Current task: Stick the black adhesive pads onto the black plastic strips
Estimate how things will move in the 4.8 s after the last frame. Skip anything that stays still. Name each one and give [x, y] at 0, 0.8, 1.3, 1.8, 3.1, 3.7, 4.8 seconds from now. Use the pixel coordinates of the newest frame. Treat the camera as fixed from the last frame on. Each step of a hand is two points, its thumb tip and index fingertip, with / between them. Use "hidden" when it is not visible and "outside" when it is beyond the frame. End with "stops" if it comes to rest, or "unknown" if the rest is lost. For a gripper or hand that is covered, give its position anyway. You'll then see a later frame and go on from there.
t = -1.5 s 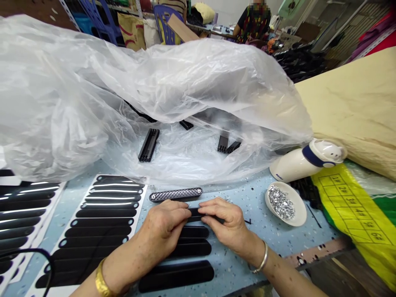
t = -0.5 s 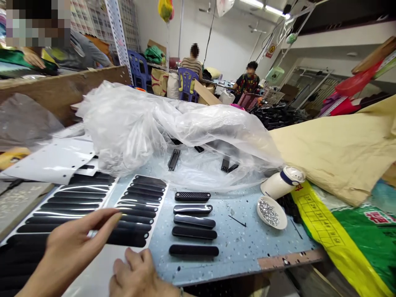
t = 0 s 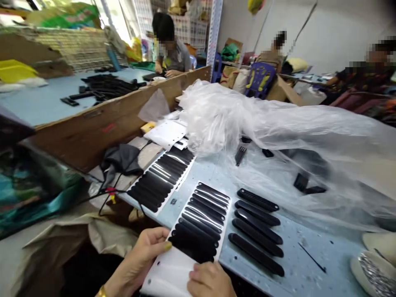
white backing sheet of black pads: [189, 241] [196, 231] [195, 207] [193, 181] stops
black adhesive pad: [191, 250] [192, 230] [271, 214] [301, 222] [271, 218] [264, 207] [257, 203]
black adhesive pad: [193, 243] [200, 222] [198, 199] [195, 175] stops
left hand: [174, 246]/[173, 247] [191, 242]/[191, 244] [190, 194]/[187, 201] [204, 178]/[199, 171] [245, 200]/[242, 204] [241, 198]/[244, 194] [242, 196]/[246, 197]
right hand: [189, 289]/[189, 292] [198, 237]/[188, 233] [272, 207]/[264, 198] [297, 220]/[291, 210] [282, 225]/[280, 220] [277, 214]/[275, 209] [269, 208]/[266, 204]

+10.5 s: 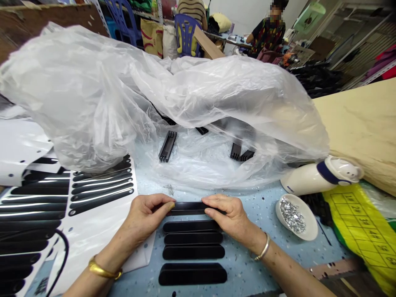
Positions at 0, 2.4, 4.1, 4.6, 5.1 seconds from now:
black adhesive pad: [191, 206] [197, 223] hidden hidden hidden
black plastic strip: [191, 210] [196, 224] [184, 202] stops
black plastic strip: [191, 227] [194, 239] [186, 216] stops
black plastic strip: [193, 238] [194, 252] [187, 228] [188, 223] [188, 223]
black plastic strip: [194, 252] [194, 267] [186, 243] [183, 244] [188, 239]
black plastic strip: [192, 273] [193, 283] [180, 274] stops
left hand: [176, 204]/[179, 205] [158, 265]/[182, 210] [171, 234]/[155, 259] [161, 247]/[161, 240] [155, 253]/[165, 253]
right hand: [207, 209]/[199, 203] outside/[218, 235] [202, 229]/[215, 252] [216, 234]/[222, 243] [215, 239]/[213, 237]

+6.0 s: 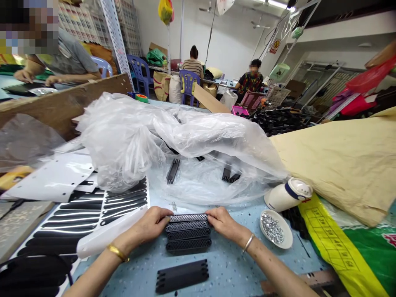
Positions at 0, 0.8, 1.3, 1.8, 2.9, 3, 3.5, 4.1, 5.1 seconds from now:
white backing sheet of black pads: [119, 216] [119, 216] [119, 216] [119, 216] [115, 264] [107, 289] outside outside [128, 267]
black adhesive pad: [123, 212] [123, 212] [123, 212] [123, 212] [122, 252] [114, 276] outside [123, 277] [183, 282]
black plastic strip: [182, 276] [188, 253] [186, 279] [189, 254] [190, 261] stops
left hand: [171, 216]/[176, 220] [167, 263]/[167, 256] [167, 271]/[168, 265] [166, 264]/[169, 249] outside outside outside outside [175, 294]/outside
right hand: [209, 215]/[205, 223] [211, 256]/[211, 255] [207, 267]/[211, 265] [205, 256]/[210, 251] outside outside outside outside outside/[176, 286]

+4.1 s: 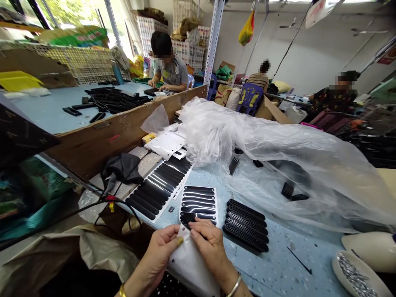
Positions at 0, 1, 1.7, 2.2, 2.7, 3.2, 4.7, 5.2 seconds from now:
white backing sheet of black pads: [195, 231] [198, 213] stops
black adhesive pad: [191, 220] [244, 250] [269, 247] [266, 252] [244, 242] stops
black plastic strip: [245, 239] [245, 239] [245, 239] [237, 237] [239, 242] stops
left hand: [189, 238]/[190, 235] [245, 244]/[239, 252] [231, 230]/[227, 224] [225, 233]/[230, 227] [225, 233]/[230, 230] stops
right hand: [193, 230]/[185, 230] [248, 254]/[242, 242] [275, 251]/[270, 245] [271, 257]/[267, 252] [256, 248]/[251, 241] [254, 247]/[249, 243] [254, 245]/[246, 242] [257, 249]/[251, 244]

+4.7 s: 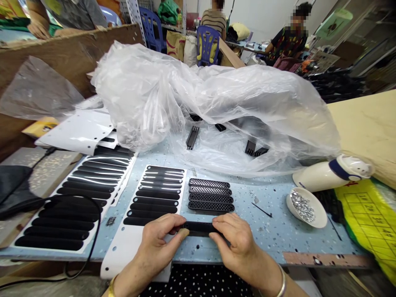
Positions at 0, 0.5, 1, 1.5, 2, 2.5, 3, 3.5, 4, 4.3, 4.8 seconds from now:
left hand: [185, 228]/[189, 224] [186, 231]/[189, 226] [184, 231]/[189, 220] [179, 227]/[188, 209] [178, 228]/[188, 211] [181, 230]/[191, 213] [184, 229]/[194, 219] stops
right hand: [216, 230]/[207, 230] [219, 233]/[212, 232] [219, 232]/[212, 229] [219, 228]/[212, 224] [218, 229]/[212, 227] [217, 229]/[211, 227] [218, 228]/[211, 227] [218, 228]/[210, 227] [218, 228]/[211, 228] [216, 228]/[212, 223] [221, 229]/[212, 222]

